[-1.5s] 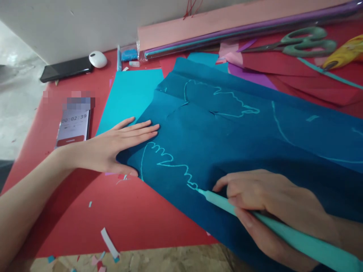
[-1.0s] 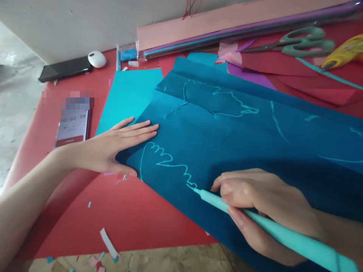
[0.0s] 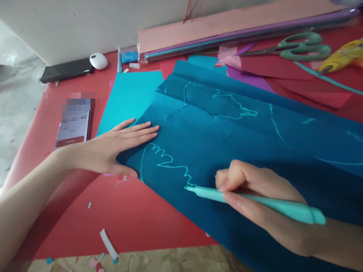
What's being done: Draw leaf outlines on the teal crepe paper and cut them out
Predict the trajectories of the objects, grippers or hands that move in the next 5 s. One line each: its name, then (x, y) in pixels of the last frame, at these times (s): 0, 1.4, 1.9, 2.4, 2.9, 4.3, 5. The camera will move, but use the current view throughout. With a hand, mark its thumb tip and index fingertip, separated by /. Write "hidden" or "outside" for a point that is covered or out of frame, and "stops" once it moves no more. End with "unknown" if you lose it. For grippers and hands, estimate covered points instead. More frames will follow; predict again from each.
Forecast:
mint green marker pen: (255, 202) (261, 214) (249, 219) (263, 216) (265, 214) (186, 164) (192, 171)
right hand: (218, 189)/(239, 203) (224, 193)/(244, 210) (218, 204)/(231, 217) (224, 195)/(244, 212) (223, 195)/(244, 210) (171, 166)/(186, 159) (178, 174)/(197, 166)

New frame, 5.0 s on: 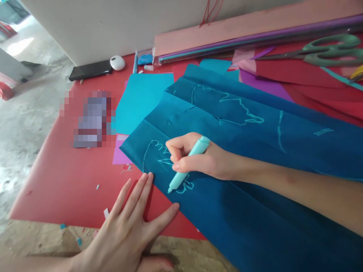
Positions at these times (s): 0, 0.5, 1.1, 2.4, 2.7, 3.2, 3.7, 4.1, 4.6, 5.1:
mint green marker pen: (188, 165) (195, 162) (182, 164) (193, 163) (196, 162) (196, 164) (194, 166) (193, 166) (197, 165) (196, 164)
right hand: (175, 166)/(192, 161) (182, 164)/(200, 157) (167, 164)/(185, 162) (179, 165)/(197, 160) (181, 163)/(201, 158) (183, 165)/(203, 161) (180, 167)/(197, 163) (178, 169)/(196, 164) (183, 167)/(201, 162) (182, 167)/(200, 163)

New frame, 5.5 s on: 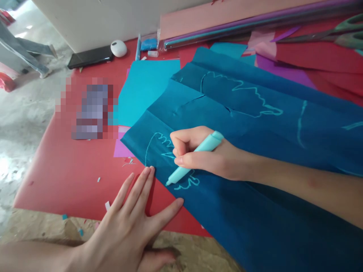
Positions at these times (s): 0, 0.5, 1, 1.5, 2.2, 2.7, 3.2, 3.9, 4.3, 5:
mint green marker pen: (194, 159) (187, 159) (193, 159) (198, 160) (207, 131) (201, 128) (207, 104) (212, 120) (198, 97) (210, 153)
dark teal crepe paper sheet: (268, 149) (268, 149) (268, 149) (268, 149) (268, 149) (268, 149) (279, 162) (276, 166) (264, 148) (264, 145)
right hand: (177, 158)/(198, 156) (168, 161)/(185, 160) (176, 159)/(193, 160) (180, 160)/(198, 158) (188, 128)/(215, 128) (180, 122)/(204, 126) (196, 133)/(184, 110) (200, 155)/(191, 121) (185, 131)/(178, 97) (195, 158)/(184, 148)

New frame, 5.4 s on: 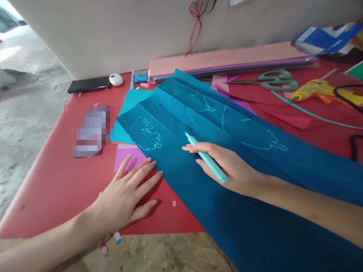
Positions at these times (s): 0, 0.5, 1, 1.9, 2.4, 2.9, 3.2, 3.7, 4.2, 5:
mint green marker pen: (206, 157) (218, 150) (196, 169) (196, 168) (192, 156) (190, 163) (192, 164) (193, 164) (195, 156) (200, 145)
left hand: (155, 195)/(163, 174) (155, 195)/(164, 174) (161, 204)/(170, 182) (160, 202)/(171, 183) (159, 201)/(170, 180) (160, 204)/(169, 180) (161, 203)/(169, 180) stops
right hand: (198, 161)/(186, 154) (198, 148)/(192, 153) (184, 165)/(195, 170) (184, 167)/(193, 170) (181, 155)/(192, 158) (180, 162)/(188, 165) (181, 163)/(190, 167) (182, 164)/(191, 167) (182, 153)/(190, 157) (189, 140)/(196, 143)

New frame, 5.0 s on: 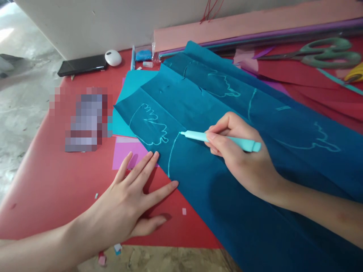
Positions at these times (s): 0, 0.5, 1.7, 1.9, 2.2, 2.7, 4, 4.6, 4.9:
mint green marker pen: (220, 141) (220, 143) (228, 143) (228, 142) (228, 142) (232, 146) (233, 151) (241, 154) (243, 156)
right hand: (204, 133)/(216, 138) (200, 136)/(215, 143) (208, 135)/(223, 142) (210, 135)/(221, 140) (211, 137)/(222, 142) (215, 140)/(226, 145) (214, 145)/(227, 153) (219, 146)/(232, 154) (220, 148)/(233, 156)

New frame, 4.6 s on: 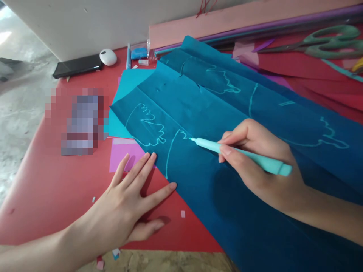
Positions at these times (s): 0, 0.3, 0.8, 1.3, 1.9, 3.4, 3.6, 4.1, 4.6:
mint green marker pen: (240, 155) (243, 158) (237, 166) (249, 167) (253, 175) (239, 169) (245, 169) (266, 163) (252, 156)
right hand: (217, 147)/(231, 155) (218, 149)/(232, 157) (215, 158)/(229, 166) (224, 155)/(237, 166) (227, 161)/(239, 172) (216, 162)/(228, 171) (220, 159)/(235, 170) (231, 151)/(244, 163) (217, 147)/(219, 153)

